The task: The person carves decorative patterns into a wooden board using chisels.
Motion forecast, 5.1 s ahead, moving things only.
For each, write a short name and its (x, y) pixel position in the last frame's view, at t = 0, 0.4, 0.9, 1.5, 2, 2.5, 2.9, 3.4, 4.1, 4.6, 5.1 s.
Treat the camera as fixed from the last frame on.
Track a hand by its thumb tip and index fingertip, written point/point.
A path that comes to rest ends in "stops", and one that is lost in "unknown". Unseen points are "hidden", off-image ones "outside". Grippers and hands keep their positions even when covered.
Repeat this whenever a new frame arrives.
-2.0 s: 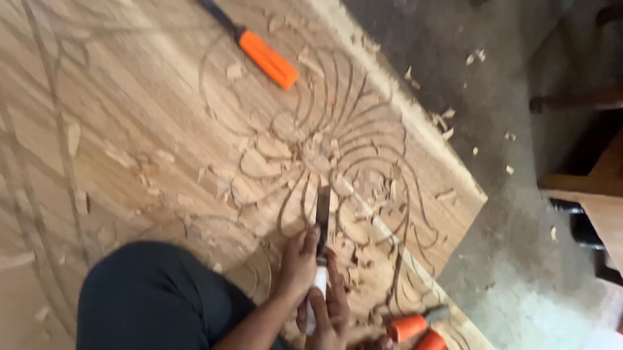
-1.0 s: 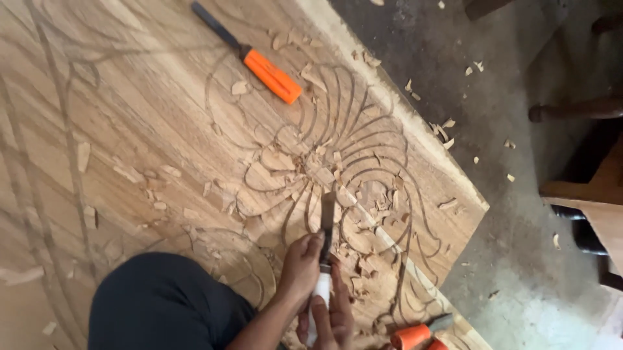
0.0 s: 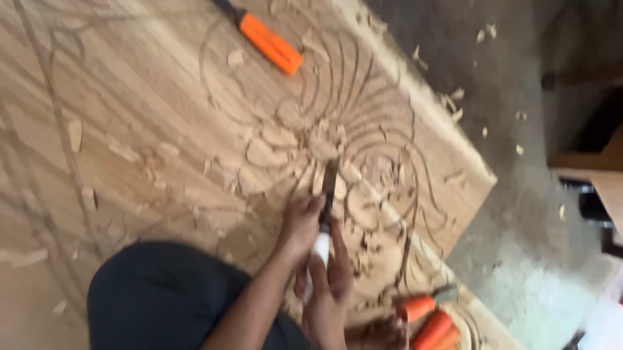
white-handled chisel: (324, 229) (326, 238) (385, 230) (347, 243) (337, 234) (340, 244) (331, 246) (305, 218) (353, 259) (343, 250) (344, 249)
left hand: (321, 197)/(331, 208) (329, 202)/(331, 208) (347, 283)/(348, 279) (324, 216)/(323, 218) (318, 201)/(320, 206) (325, 210)/(323, 214) (319, 208)/(317, 209) (292, 167)/(290, 162) (335, 232)/(321, 239) (350, 234)/(319, 244) (349, 230)/(329, 242)
right hand: (313, 258)/(334, 225) (328, 278)/(335, 237) (388, 260)/(381, 235) (370, 263)/(350, 240) (354, 262)/(341, 233) (357, 268)/(339, 244) (343, 275)/(333, 247) (314, 256)/(313, 213) (372, 282)/(353, 257) (342, 285)/(352, 256) (345, 280)/(355, 252)

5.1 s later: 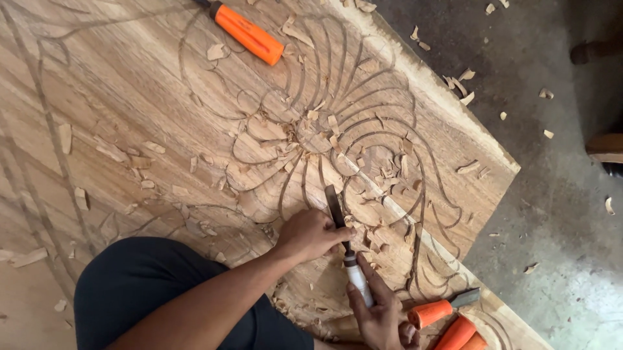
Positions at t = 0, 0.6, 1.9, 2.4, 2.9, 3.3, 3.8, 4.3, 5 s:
white-handled chisel: (349, 255) (346, 250) (343, 257) (356, 259) (353, 255) (341, 251) (314, 219) (336, 249) (327, 241)
left hand: (352, 235)/(332, 248) (349, 232)/(330, 245) (331, 225)/(322, 237) (334, 221)/(328, 231) (329, 215)/(323, 224) (323, 203)/(321, 214) (301, 167)/(306, 171) (326, 215)/(317, 221) (320, 202)/(320, 204)
right hand: (351, 287)/(363, 257) (346, 286)/(360, 256) (359, 286)/(352, 254) (375, 283)/(358, 255) (371, 277)/(354, 251) (351, 279)/(340, 250) (314, 258)/(319, 225) (346, 279)/(339, 249) (333, 272)/(333, 240)

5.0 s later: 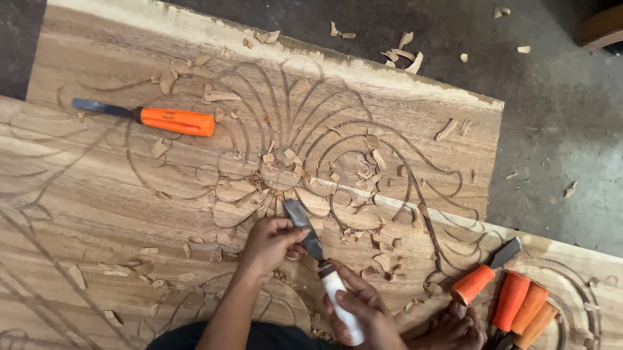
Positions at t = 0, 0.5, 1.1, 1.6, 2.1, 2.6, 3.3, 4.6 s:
white-handled chisel: (325, 267) (298, 278) (285, 269) (329, 279) (306, 275) (299, 271) (289, 289) (296, 267)
left hand: (306, 232)/(307, 233) (289, 230)/(293, 233) (272, 219)/(281, 220) (290, 226)/(289, 218) (315, 255)/(299, 267) (310, 249)/(298, 265) (298, 264)/(294, 261) (299, 231)/(302, 243)
right hand: (339, 297)/(332, 263) (309, 313)/(306, 278) (282, 313)/(295, 269) (334, 318)/(345, 278) (307, 311)/(320, 273) (299, 307)/(314, 269) (299, 340)/(297, 288) (325, 301)/(338, 269)

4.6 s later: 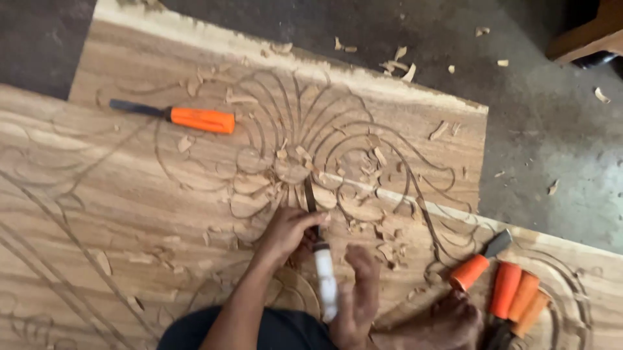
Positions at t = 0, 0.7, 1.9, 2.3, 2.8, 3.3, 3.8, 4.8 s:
white-handled chisel: (320, 246) (335, 229) (320, 166) (331, 185) (346, 211) (314, 249) stops
left hand: (323, 212)/(325, 225) (334, 237)/(361, 213) (331, 172)/(331, 172) (344, 174)/(344, 151) (345, 220)/(349, 210) (310, 226)/(308, 228) (311, 227)/(306, 235) (304, 226)/(304, 234)
right hand: (348, 277)/(360, 247) (359, 249)/(349, 215) (430, 205)/(421, 180) (311, 106)/(301, 110) (391, 202)/(361, 186) (312, 288)/(323, 245) (320, 285)/(325, 254) (321, 284)/(325, 251)

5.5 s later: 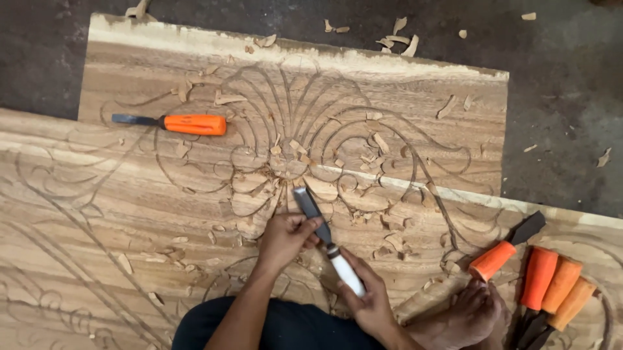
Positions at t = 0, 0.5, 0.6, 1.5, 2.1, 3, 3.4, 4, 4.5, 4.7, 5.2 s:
white-handled chisel: (330, 248) (331, 238) (331, 240) (338, 232) (355, 227) (287, 155) (326, 162) (286, 181) (353, 249) (329, 261) (331, 255)
left hand: (314, 220)/(316, 228) (320, 216)/(322, 223) (318, 212)/(319, 222) (318, 203)/(322, 212) (321, 224)/(322, 209) (322, 167)/(311, 166) (345, 176)/(342, 168) (316, 176)/(306, 178) (334, 244)/(329, 231) (319, 228)/(319, 231) (321, 224)/(321, 233)
right hand: (339, 283)/(341, 249) (342, 276)/(342, 241) (343, 278)/(343, 243) (373, 249)/(374, 227) (355, 264)/(362, 236) (397, 238)/(375, 213) (341, 132)/(332, 122) (407, 161)/(373, 153) (348, 281)/(356, 250) (334, 295)/(344, 260) (337, 288)/(343, 256)

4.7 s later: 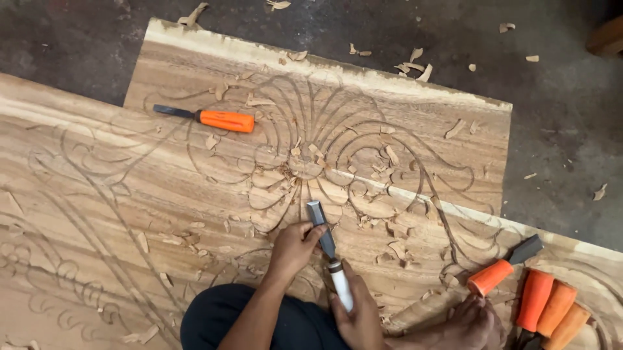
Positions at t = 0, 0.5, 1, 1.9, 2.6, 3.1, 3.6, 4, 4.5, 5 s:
white-handled chisel: (332, 261) (334, 256) (335, 252) (334, 255) (330, 254) (332, 249) (326, 242) (336, 246) (335, 236) (333, 238)
left hand: (325, 228)/(325, 232) (327, 225)/(326, 235) (325, 218)/(324, 228) (324, 215)/(321, 233) (317, 211)/(318, 227) (321, 214)/(320, 227) (314, 208)/(316, 218) (318, 216)/(323, 222) (325, 213)/(327, 226) (324, 209)/(326, 224)
right hand: (333, 294)/(346, 261) (337, 288)/(345, 257) (338, 284)/(343, 253) (340, 289)/(343, 255) (337, 286)/(338, 251) (341, 289)/(342, 251) (334, 281)/(335, 242) (344, 285)/(343, 251) (345, 277)/(346, 240) (341, 274)/(342, 238)

